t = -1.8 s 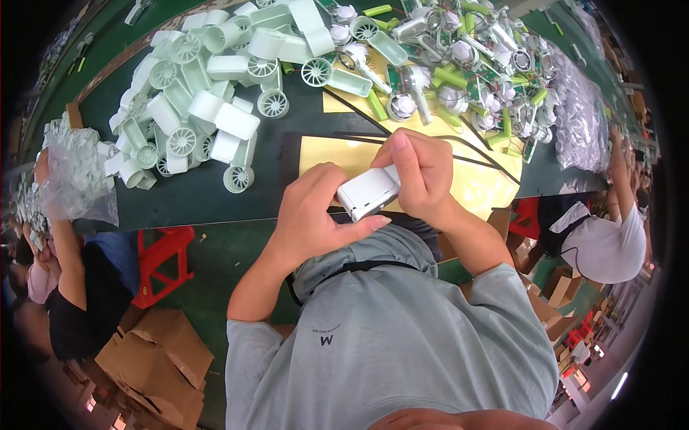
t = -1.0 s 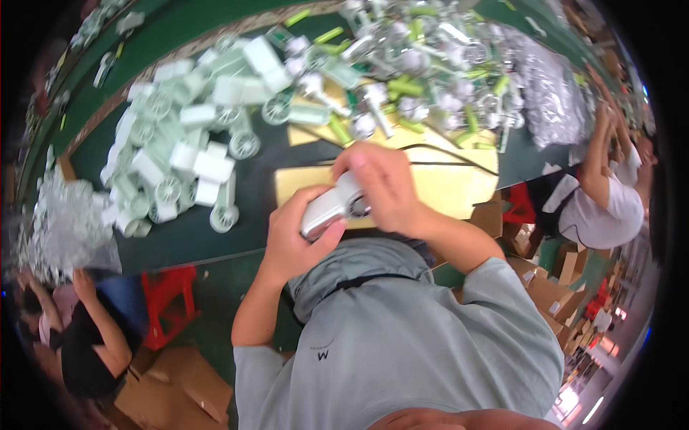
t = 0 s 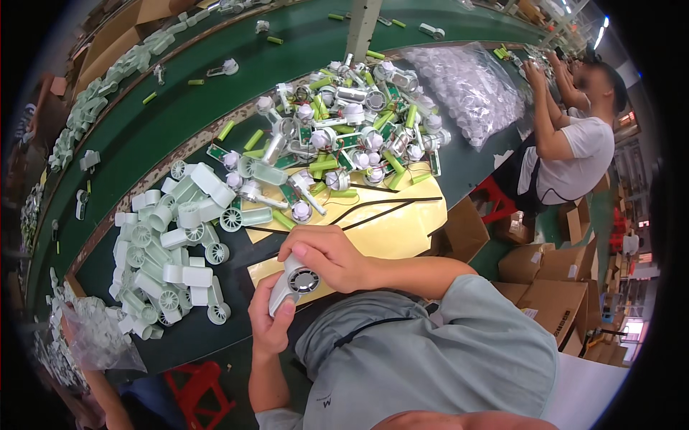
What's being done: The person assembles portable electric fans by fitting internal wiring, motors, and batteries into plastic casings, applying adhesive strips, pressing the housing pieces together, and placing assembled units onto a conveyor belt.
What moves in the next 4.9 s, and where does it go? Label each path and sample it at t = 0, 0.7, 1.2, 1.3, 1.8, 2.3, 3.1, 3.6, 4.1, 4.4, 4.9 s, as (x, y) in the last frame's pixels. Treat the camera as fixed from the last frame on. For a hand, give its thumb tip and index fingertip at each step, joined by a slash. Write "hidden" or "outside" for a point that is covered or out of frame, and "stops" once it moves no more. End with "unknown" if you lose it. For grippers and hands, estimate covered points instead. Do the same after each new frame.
white handheld fan with chrome front: (291, 285) (241, 152) (248, 66) stops
pale green fan casing: (199, 212) (199, 212) (224, 234) (229, 238) (257, 261) (276, 269) (299, 320) (298, 321) (295, 322) (291, 331) (300, 337)
fan front panel with motor, circuit board and battery: hidden (191, 86) (199, 83) (198, 83) (219, 98) (274, 279) (296, 297) (304, 273) (319, 268) (323, 278) (335, 313)
left hand: (288, 301)/(285, 276) (253, 245)/(226, 221) (217, 221)/(208, 201) (214, 225)/(204, 203) (238, 267)/(241, 235) (240, 263)/(252, 233) (261, 274)/(332, 283) (292, 298)/(324, 285) (301, 313)/(318, 291) (295, 321)/(312, 303) (308, 335)/(317, 314)
right hand: (298, 249)/(286, 257) (249, 128)/(257, 126) (216, 86)/(209, 74) (213, 89)/(203, 74) (216, 108)/(227, 88) (327, 287)/(304, 264) (353, 280)/(330, 282) (352, 256)/(331, 262) (362, 250)/(338, 262) (360, 263)/(333, 284) (352, 332)/(322, 309)

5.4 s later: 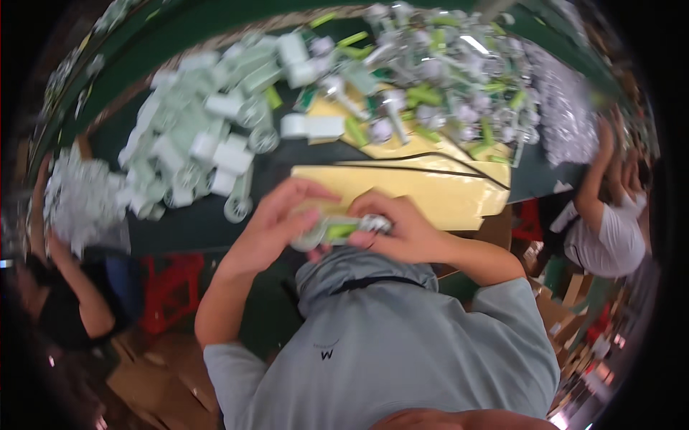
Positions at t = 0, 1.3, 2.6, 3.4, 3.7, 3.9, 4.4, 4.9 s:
pale green fan casing: (323, 231) (261, 201) (270, 201) (306, 192) (316, 193) (318, 194) (314, 210) (312, 219)
fan front panel with motor, circuit board and battery: (366, 225) (318, 253) (289, 248) (315, 244) (313, 244) (312, 244) stops
black adhesive foam pad: hidden hidden hidden (348, 201) (348, 203) (350, 201) (312, 215) hidden
left hand: (316, 215)/(326, 196) (278, 212)/(241, 175) (274, 213)/(252, 181) (307, 204)/(301, 169) (315, 211)/(308, 170) (314, 216)/(310, 171) (313, 224)/(312, 169) (315, 213)/(327, 202)
right hand: (353, 240)/(351, 217) (330, 274)/(322, 243) (283, 180)/(285, 173) (361, 209)/(351, 189) (358, 213)/(350, 196) (362, 208)/(353, 194) (329, 215)/(321, 204) (326, 207)/(314, 201)

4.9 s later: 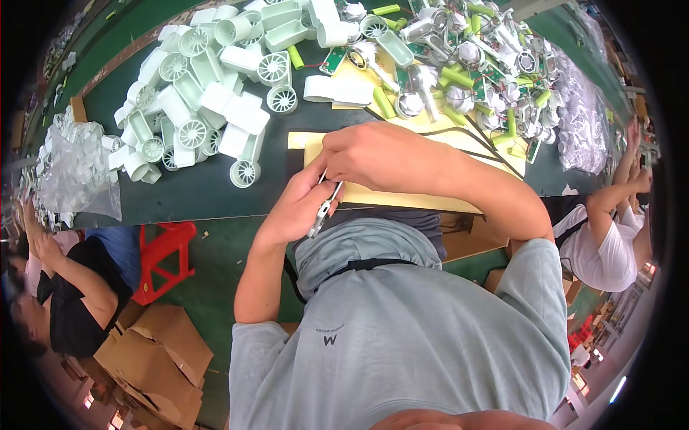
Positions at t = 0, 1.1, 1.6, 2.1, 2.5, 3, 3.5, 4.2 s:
pale green fan casing: (329, 188) (351, 197) (350, 205) (361, 189) (362, 192) (350, 189) (344, 190) (350, 192)
fan front panel with motor, circuit board and battery: (321, 217) (358, 171) (351, 169) (357, 161) (367, 167) (351, 165) (348, 165) (347, 176)
black adhesive foam pad: hidden hidden (350, 196) (357, 188) (364, 192) (348, 181) (341, 186) hidden
left hand: (333, 182)/(348, 171) (325, 182)/(359, 157) (328, 202)/(356, 174) (338, 186)/(357, 174) (348, 193)/(361, 181) (320, 187)/(344, 165) (309, 180)/(337, 167) (321, 185)/(341, 166)
right hand: (349, 176)/(336, 168) (388, 183)/(373, 155) (380, 183)/(362, 151) (393, 161)/(370, 147) (396, 174)/(378, 157) (382, 182)/(366, 151) (377, 188)/(362, 162) (378, 192)/(353, 175)

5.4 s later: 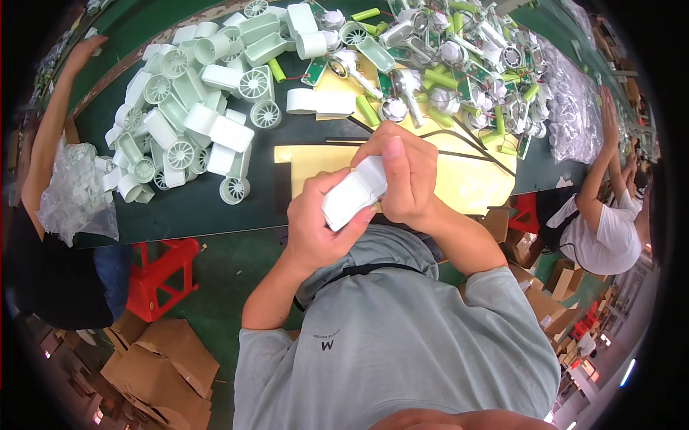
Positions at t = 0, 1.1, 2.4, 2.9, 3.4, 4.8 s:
pale green fan casing: (354, 193) (351, 188) (124, 27) stops
fan front panel with motor, circuit board and battery: (361, 210) (376, 187) outside outside hidden hidden
pale green fan casing: (237, 180) (237, 180) (237, 180) (250, 178) (262, 183) (331, 153)
fan front panel with motor, circuit board and battery: hidden outside outside outside (380, 140) (366, 173)
left hand: (371, 209)/(345, 169) (356, 202)/(348, 164) (311, 164)/(303, 141) (266, 177)/(238, 171) (260, 199)/(235, 155) (294, 127)/(337, 126)
right hand: (395, 143)/(362, 159) (386, 132)/(365, 149) outside outside (373, 170)/(349, 112) (383, 202)/(361, 187)

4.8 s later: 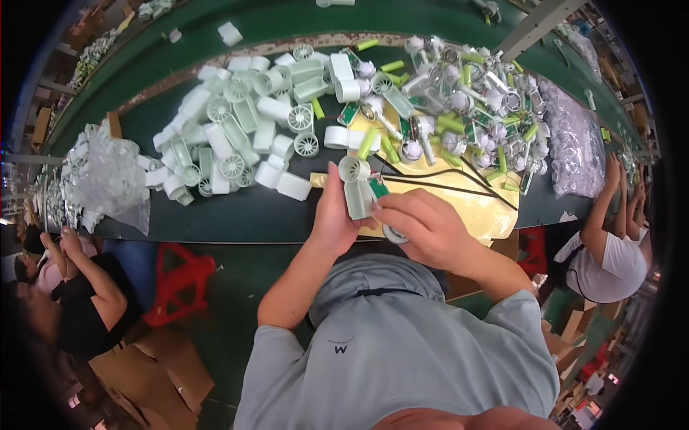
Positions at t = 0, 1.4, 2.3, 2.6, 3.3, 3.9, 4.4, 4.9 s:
pale green fan casing: (357, 187) (348, 180) (291, 206) (290, 201) (345, 189) (357, 194) (361, 196) (355, 207)
fan front panel with motor, circuit board and battery: (385, 206) (387, 245) (310, 253) (308, 248) (350, 249) (347, 254) stops
black adhesive foam pad: hidden hidden hidden hidden (395, 209) (392, 212) (378, 209) (360, 205)
left hand: (329, 163)/(364, 165) (357, 201)/(324, 153) (310, 220)/(274, 173) (306, 217)/(273, 172) (349, 209)/(336, 163) (353, 220)/(351, 168) (356, 221)/(358, 174) (353, 221)/(364, 177)
right hand: (398, 228)/(381, 212) (394, 259)/(387, 257) (317, 210)/(321, 196) (319, 216)/(319, 200) (396, 220)/(401, 195) (399, 226)/(399, 203) (392, 207)/(388, 197) (380, 218)/(375, 210)

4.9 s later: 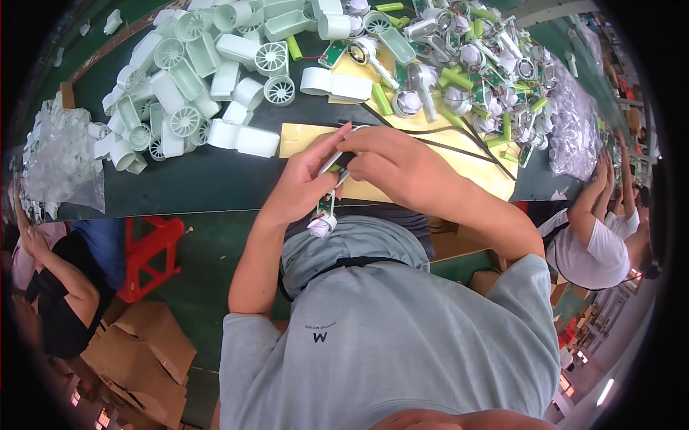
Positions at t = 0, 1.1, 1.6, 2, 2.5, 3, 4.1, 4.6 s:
pale green fan casing: (336, 161) (337, 157) (334, 164) (334, 163) (343, 142) (335, 123) (380, 180) (339, 176)
fan front panel with motor, circuit board and battery: (323, 216) (322, 208) (319, 211) (320, 211) (327, 207) (380, 186) (371, 167) (339, 161)
black adhesive foam pad: (344, 160) (337, 165) (335, 166) (331, 167) (333, 153) (328, 139) hidden hidden
left hand: (333, 178)/(347, 125) (326, 173)/(350, 127) (325, 178)/(353, 131) (330, 170)/(352, 135) (328, 159)/(342, 116) (327, 146)/(329, 99) (377, 185)/(366, 155) (338, 165)/(341, 159)
right hand: (367, 176)/(363, 167) (371, 170)/(349, 153) (363, 168)/(354, 156) (358, 165)/(360, 160) (385, 164)/(370, 140) (383, 195)/(396, 166) (397, 110)/(383, 147) (367, 179)/(360, 142)

